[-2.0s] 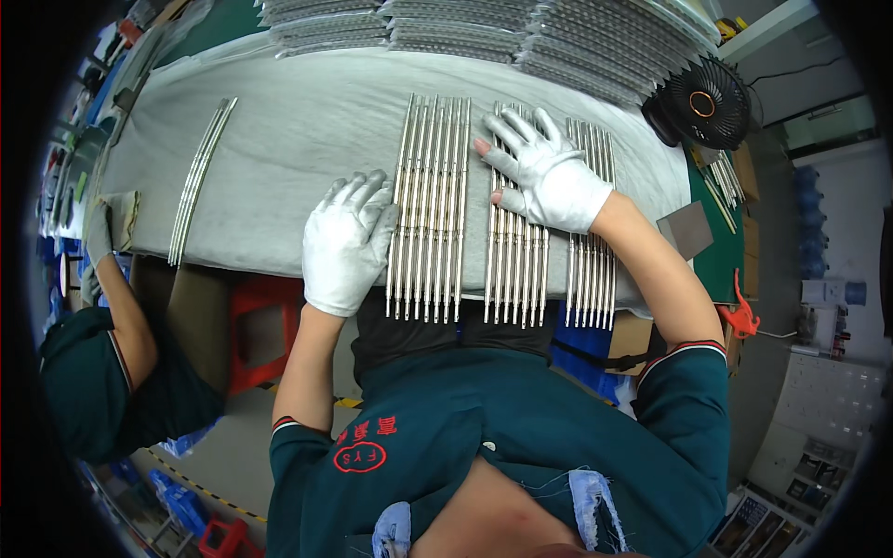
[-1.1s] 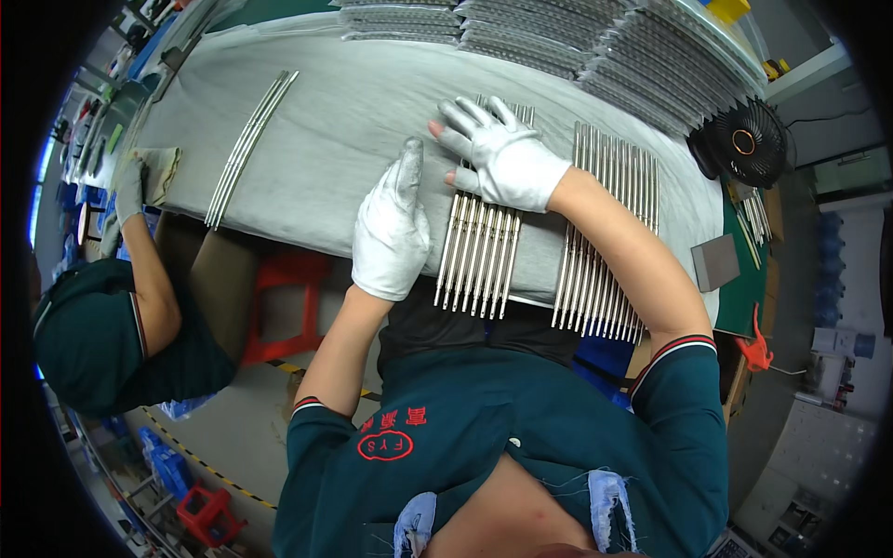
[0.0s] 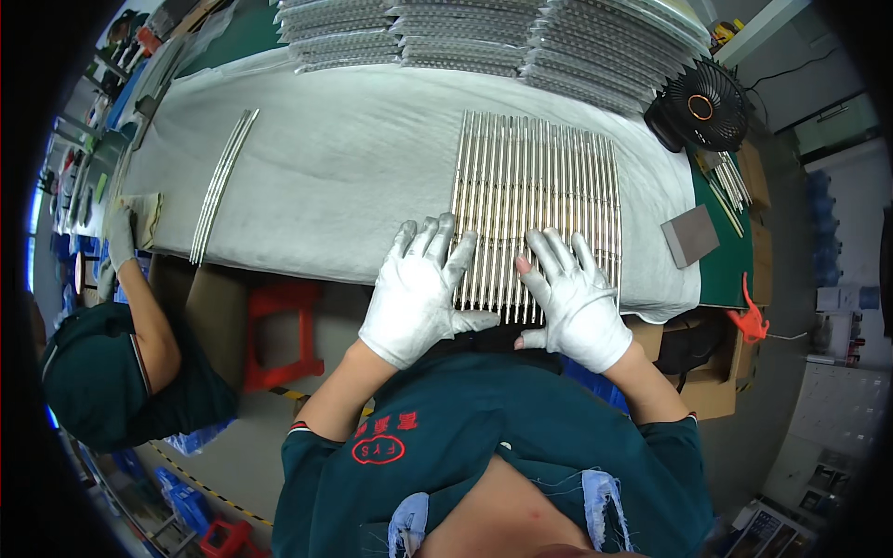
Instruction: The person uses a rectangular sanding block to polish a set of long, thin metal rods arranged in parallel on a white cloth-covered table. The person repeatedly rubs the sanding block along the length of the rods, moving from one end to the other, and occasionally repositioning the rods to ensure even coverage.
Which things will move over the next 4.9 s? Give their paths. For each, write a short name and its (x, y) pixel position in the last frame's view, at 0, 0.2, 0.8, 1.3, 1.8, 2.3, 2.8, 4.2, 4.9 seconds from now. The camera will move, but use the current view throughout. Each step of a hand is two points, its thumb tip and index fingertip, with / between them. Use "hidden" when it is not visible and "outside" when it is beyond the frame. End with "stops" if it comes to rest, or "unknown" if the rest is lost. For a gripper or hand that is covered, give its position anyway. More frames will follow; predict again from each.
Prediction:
gray-brown sanding block: (689, 236) (689, 236) (683, 234) (736, 205) (672, 133) (685, 136) (681, 134) (608, 150) (577, 181)
left hand: (486, 319)/(471, 229) (486, 335)/(482, 242) (494, 332)/(491, 244) (493, 330)/(492, 249) (501, 343)/(497, 245) (477, 337)/(465, 234) (505, 340)/(498, 237) (491, 337)/(485, 242) (471, 333)/(464, 238)
right hand: (519, 346)/(519, 262) (515, 339)/(514, 262) (647, 256)/(693, 198) (703, 226)/(751, 190) (641, 158)/(704, 130) (663, 159)/(712, 141) (661, 157)/(707, 139) (590, 182)/(625, 128) (591, 224)/(602, 160)

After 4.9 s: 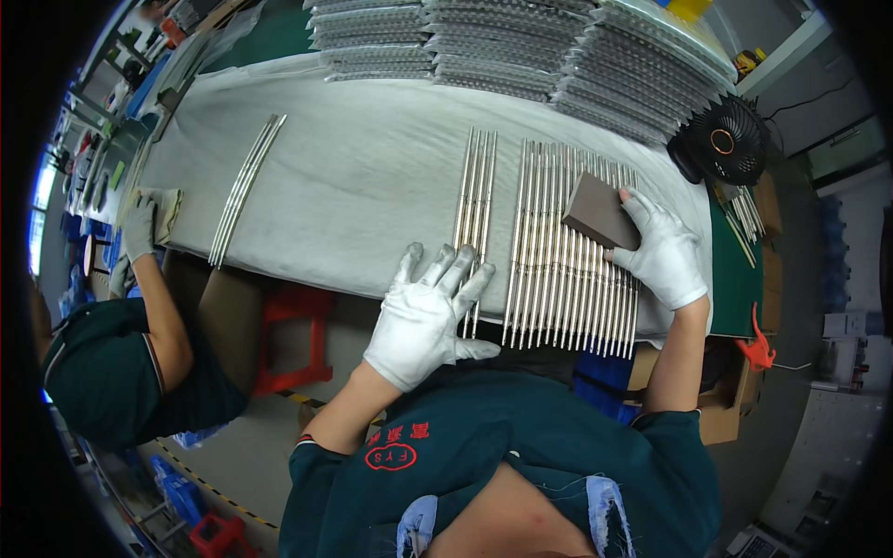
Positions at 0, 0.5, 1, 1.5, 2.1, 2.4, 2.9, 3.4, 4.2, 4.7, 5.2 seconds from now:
gray-brown sanding block: (601, 212) (605, 204) (681, 160) (704, 163) (757, 196) (758, 193) (755, 191) (751, 190) (746, 187) (605, 183) (559, 239)
set of long thin metal rods: (550, 240) (547, 239) (553, 240) (553, 242) (550, 243) (546, 243) (551, 243) (532, 240) (535, 240) (527, 240) (523, 243)
left hand: (490, 354)/(489, 262) (488, 353)/(480, 262) (496, 356)/(491, 260) (548, 365)/(553, 269) (522, 361)/(521, 264) (543, 361)/(550, 270) (566, 369)/(582, 281) (536, 366)/(549, 277) (530, 359)/(536, 269) (546, 334)/(573, 285) (551, 356)/(567, 311)
right hand: (612, 253)/(625, 190) (610, 243)/(636, 184) (657, 189)/(706, 165) (674, 190)/(730, 178) (733, 209)/(757, 208) stops

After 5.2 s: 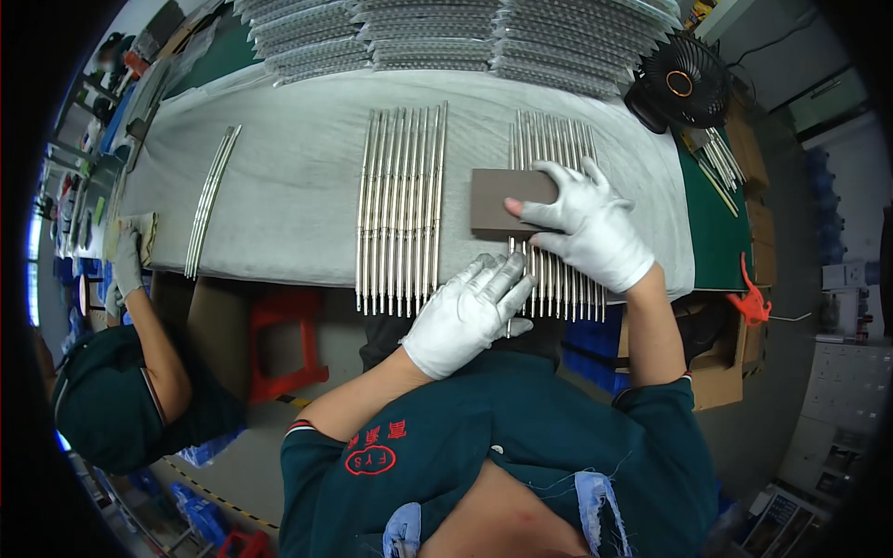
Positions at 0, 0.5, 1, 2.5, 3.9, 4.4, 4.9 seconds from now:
gray-brown sanding block: (512, 204) (515, 199) (555, 195) (551, 190) (545, 216) (538, 219) (556, 213)
single long thin metal rod: (511, 229) (515, 229) (514, 228) (518, 242) (513, 244) stops
left hand: (521, 326)/(529, 277) (527, 327)/(530, 275) (530, 328)/(527, 272) (535, 355)/(541, 297) (536, 352)/(537, 299) stops
right hand: (540, 235)/(516, 203) (535, 236)/(513, 202) (561, 238)/(544, 199) (572, 231)/(555, 189) (565, 255)/(546, 220) (558, 262)/(537, 224) (577, 254)/(557, 216)

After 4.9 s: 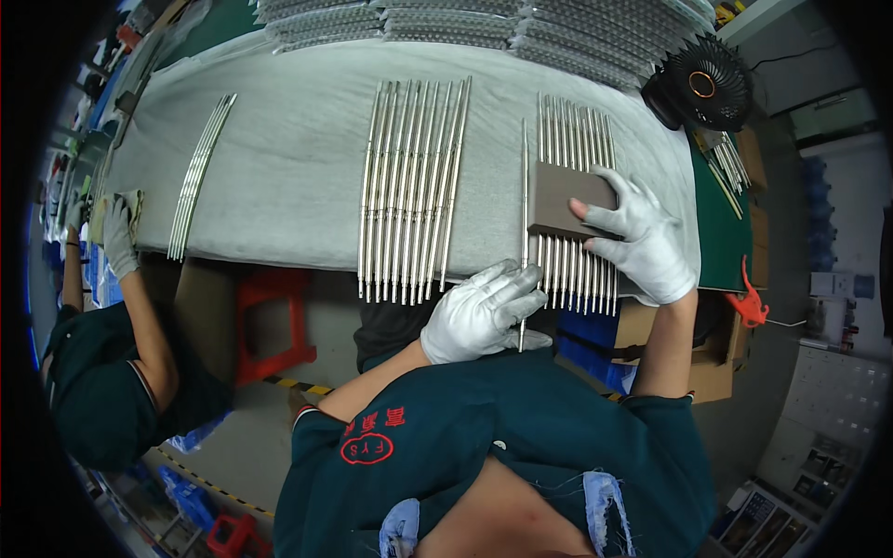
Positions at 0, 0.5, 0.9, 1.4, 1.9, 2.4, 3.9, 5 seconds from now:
gray-brown sanding block: (573, 202) (609, 193) (525, 208) (568, 197) (552, 198) (555, 207) (681, 189) (620, 198)
left hand: (542, 345)/(546, 294) (513, 301)/(520, 302) (544, 291)/(528, 324) (545, 295)/(532, 326) (544, 296)/(534, 327) (541, 293)/(537, 329) (536, 297)/(536, 324) (537, 298)/(524, 330)
right hand: (591, 246)/(574, 206) (615, 241)/(613, 196) (553, 250)/(535, 213) (575, 242)/(558, 204) (580, 241)/(558, 203) (566, 255)/(547, 215) (674, 229)/(692, 185) (617, 241)/(607, 193)

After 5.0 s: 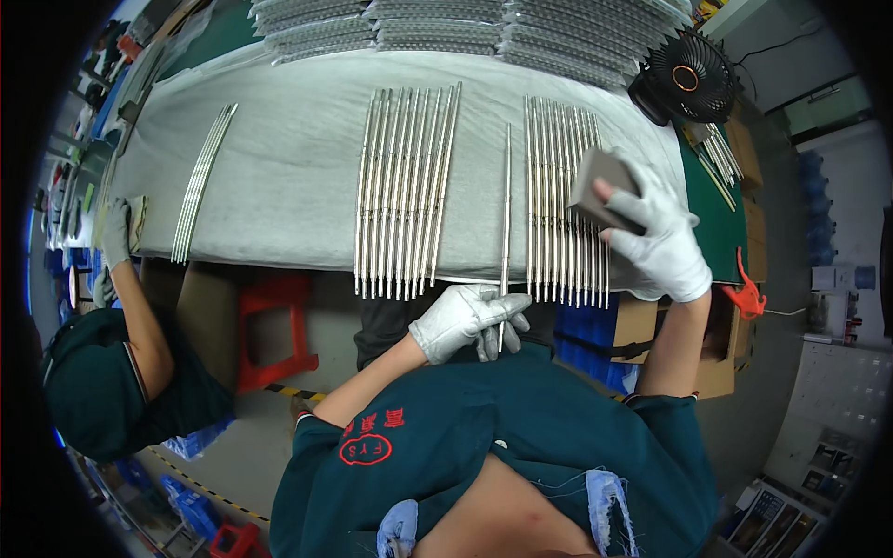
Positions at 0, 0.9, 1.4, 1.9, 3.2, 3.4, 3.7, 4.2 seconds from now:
gray-brown sanding block: (607, 191) (547, 205) (669, 215) stops
single long thin metal rod: (505, 236) (511, 236) (507, 223) (479, 202) hidden hidden hidden hidden
left hand: (529, 292)/(518, 326) (523, 283)/(523, 327) (522, 298)/(516, 326) (497, 278)/(496, 305) (448, 174)/(417, 148) (447, 267)/(424, 200) (465, 308)/(441, 215) (468, 305)/(449, 217)
right hand: (607, 235)/(595, 188) (563, 244)/(536, 207) (575, 273)/(579, 199) (491, 207)/(476, 150) (499, 231)/(483, 170) (488, 314)/(473, 236) (483, 311)/(472, 241) (510, 300)/(522, 218)

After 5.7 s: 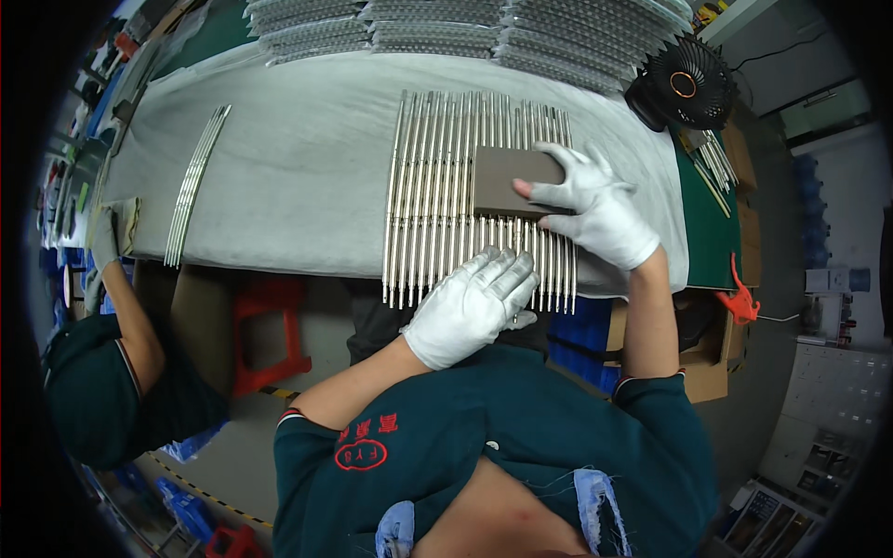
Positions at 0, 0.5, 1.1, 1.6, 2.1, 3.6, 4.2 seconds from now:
gray-brown sanding block: (518, 183) (549, 170) (509, 183) (609, 142) (570, 158) (523, 189) (689, 169)
right hand: (543, 226)/(515, 189) (559, 214)/(537, 173) (543, 221)/(519, 184) (609, 187)/(620, 137) (578, 201)/(568, 157) (559, 234)/(534, 195) (675, 213)/(700, 174)

